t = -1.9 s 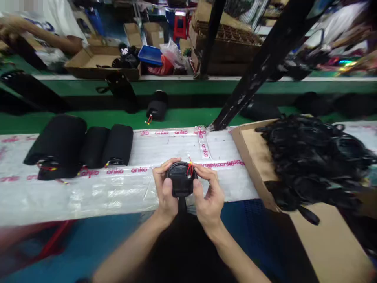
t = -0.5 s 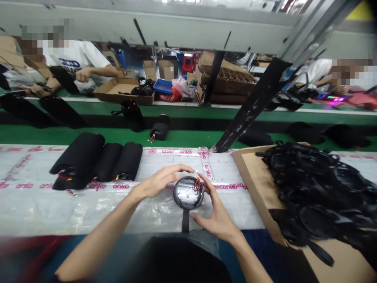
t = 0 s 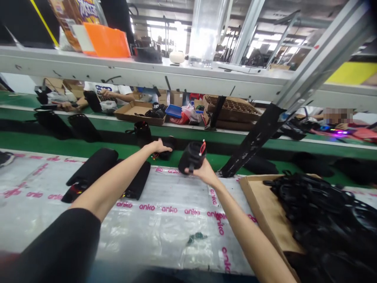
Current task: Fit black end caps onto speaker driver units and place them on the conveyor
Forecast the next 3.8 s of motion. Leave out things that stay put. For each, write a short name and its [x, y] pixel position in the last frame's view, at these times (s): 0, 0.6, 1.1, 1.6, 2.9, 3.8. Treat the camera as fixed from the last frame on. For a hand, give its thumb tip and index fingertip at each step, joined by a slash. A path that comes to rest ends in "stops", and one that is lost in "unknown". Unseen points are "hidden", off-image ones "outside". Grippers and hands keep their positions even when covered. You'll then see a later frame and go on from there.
black cylindrical speaker with strap cap: [192, 158] [191, 145] stops
black cylindrical speaker unit: [164, 149] [178, 203] [191, 225] [192, 221] [197, 223] [200, 226]
black end cap with strap: hidden hidden hidden hidden [305, 261] [206, 237]
left hand: [173, 150]/[160, 139] [182, 219]/[192, 178] [189, 244]/[183, 201] [189, 229]/[187, 200] [204, 218]/[201, 210] [204, 214]/[206, 212]
right hand: [185, 169]/[190, 155] [194, 190]/[193, 163] [193, 241]/[200, 204] [194, 231]/[199, 208] [296, 264]/[302, 276] [211, 242]/[216, 241]

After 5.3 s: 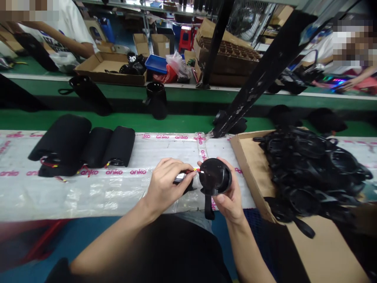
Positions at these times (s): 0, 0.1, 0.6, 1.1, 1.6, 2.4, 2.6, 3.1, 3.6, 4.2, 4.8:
black cylindrical speaker unit: [184, 181] [184, 181] [184, 179] [184, 182] [184, 182] [175, 180] [179, 183] [176, 188] [177, 183] [175, 184] [185, 178]
black end cap with strap: [214, 177] [213, 176] [205, 177] [208, 175] [209, 174] [175, 179] [179, 182] [177, 186] [177, 182] [176, 183] [186, 176]
left hand: [194, 172]/[194, 172] [195, 173]/[195, 173] [194, 170]/[193, 174] [196, 172]/[197, 174] [195, 172]/[196, 173] [160, 170]/[173, 161] [168, 172]/[180, 165] [161, 180]/[170, 170] [160, 185]/[166, 174] [163, 173]/[176, 167] [176, 165]/[189, 161]
right hand: [216, 195]/[215, 159] [212, 194]/[216, 159] [201, 195]/[210, 159] [205, 195]/[206, 156] [205, 191]/[208, 153] [166, 196]/[181, 158] [175, 198]/[195, 160] [189, 187]/[190, 168] [190, 183]/[192, 176] [189, 182]/[190, 177] [201, 179]/[200, 172]

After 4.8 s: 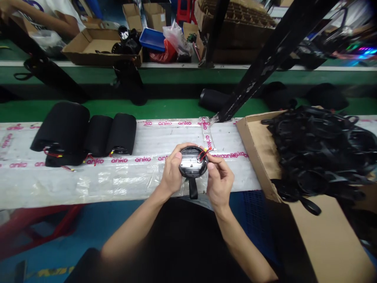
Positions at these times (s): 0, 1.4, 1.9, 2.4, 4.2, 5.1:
black cylindrical speaker unit: [192, 164] [191, 164] [189, 163] [191, 164] [138, 74] [138, 74]
black cylindrical speaker unit: [214, 101] [214, 101] [214, 101] [214, 101] [191, 102] [196, 154]
black end cap with strap: [192, 162] [191, 163] [190, 163] [191, 163] [133, 58] [133, 58]
left hand: [181, 151]/[195, 147] [181, 150]/[194, 148] [168, 160]/[183, 145] [188, 182]/[185, 149] [190, 194]/[196, 191] [199, 173]/[188, 138]

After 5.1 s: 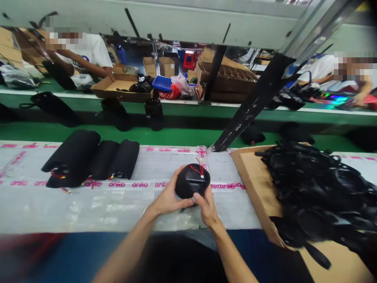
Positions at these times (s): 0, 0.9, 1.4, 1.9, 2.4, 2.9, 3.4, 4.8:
black cylindrical speaker unit: [192, 183] [187, 186] [185, 189] [185, 189] [191, 188] stops
black end cap with strap: [293, 233] [293, 233] [293, 233] [293, 233] [286, 228] [310, 236] [206, 193] [216, 174]
left hand: [194, 204]/[185, 166] [185, 194]/[180, 173] [190, 175]/[180, 182] [189, 176]/[183, 180] [196, 194]/[190, 181] [194, 196]/[196, 181] [197, 180]/[195, 182] [201, 178]/[195, 179]
right hand: [195, 195]/[201, 170] [192, 195]/[196, 175] [193, 194]/[197, 172] [195, 180]/[195, 188] [279, 230]/[267, 209] [309, 242]/[297, 224] [212, 190]/[210, 188] [229, 173]/[214, 158]

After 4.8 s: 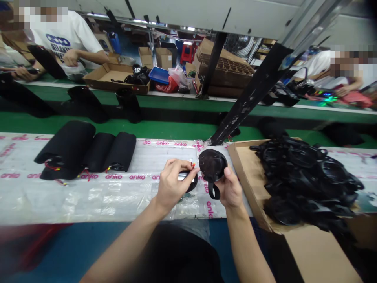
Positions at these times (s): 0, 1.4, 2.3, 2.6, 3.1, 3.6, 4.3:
black cylindrical speaker unit: [188, 179] [186, 180] [182, 177] [182, 178] [182, 173] [179, 173] [180, 178]
black end cap with strap: [212, 165] [208, 173] [184, 176] [182, 179] [183, 175] [180, 174] [180, 177]
left hand: [197, 169]/[192, 170] [193, 171]/[199, 171] [179, 166]/[188, 163] [176, 170]/[186, 167] [181, 167]/[182, 169] [173, 169]/[180, 167] [171, 170]/[174, 169]
right hand: [224, 164]/[210, 151] [212, 183]/[208, 157] [188, 190]/[190, 159] [198, 179]/[196, 164] [204, 173]/[190, 166] [194, 177]/[194, 167] [194, 178]/[193, 172]

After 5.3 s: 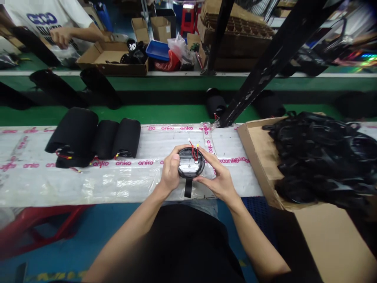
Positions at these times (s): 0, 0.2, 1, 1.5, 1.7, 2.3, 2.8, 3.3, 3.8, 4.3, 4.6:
black cylindrical speaker unit: [190, 163] [194, 165] [166, 101] [150, 85] stops
black cylindrical speaker unit: [216, 103] [216, 103] [202, 102] [204, 143] [204, 152] [204, 155] [203, 153] [203, 152] [206, 154] [203, 157] [204, 158]
black end cap with strap: [190, 162] [196, 164] [167, 94] [150, 75] [146, 70] stops
left hand: [177, 153]/[190, 149] [177, 154]/[190, 148] [183, 125]/[168, 102] [163, 95]/[143, 85] [176, 111]/[171, 104] [199, 169]/[196, 140] [201, 161]/[194, 141] [199, 155]/[201, 139] [203, 149]/[206, 142] [203, 140]/[202, 150] [202, 147]/[197, 150]
right hand: [191, 180]/[198, 150] [192, 183]/[198, 149] [200, 114]/[206, 90] [221, 140]/[202, 135] [221, 155]/[196, 149] [206, 167]/[213, 143] [204, 161]/[211, 144] [205, 161]/[211, 144] [218, 145]/[214, 147] [211, 149]/[214, 146] [212, 150]/[216, 148]

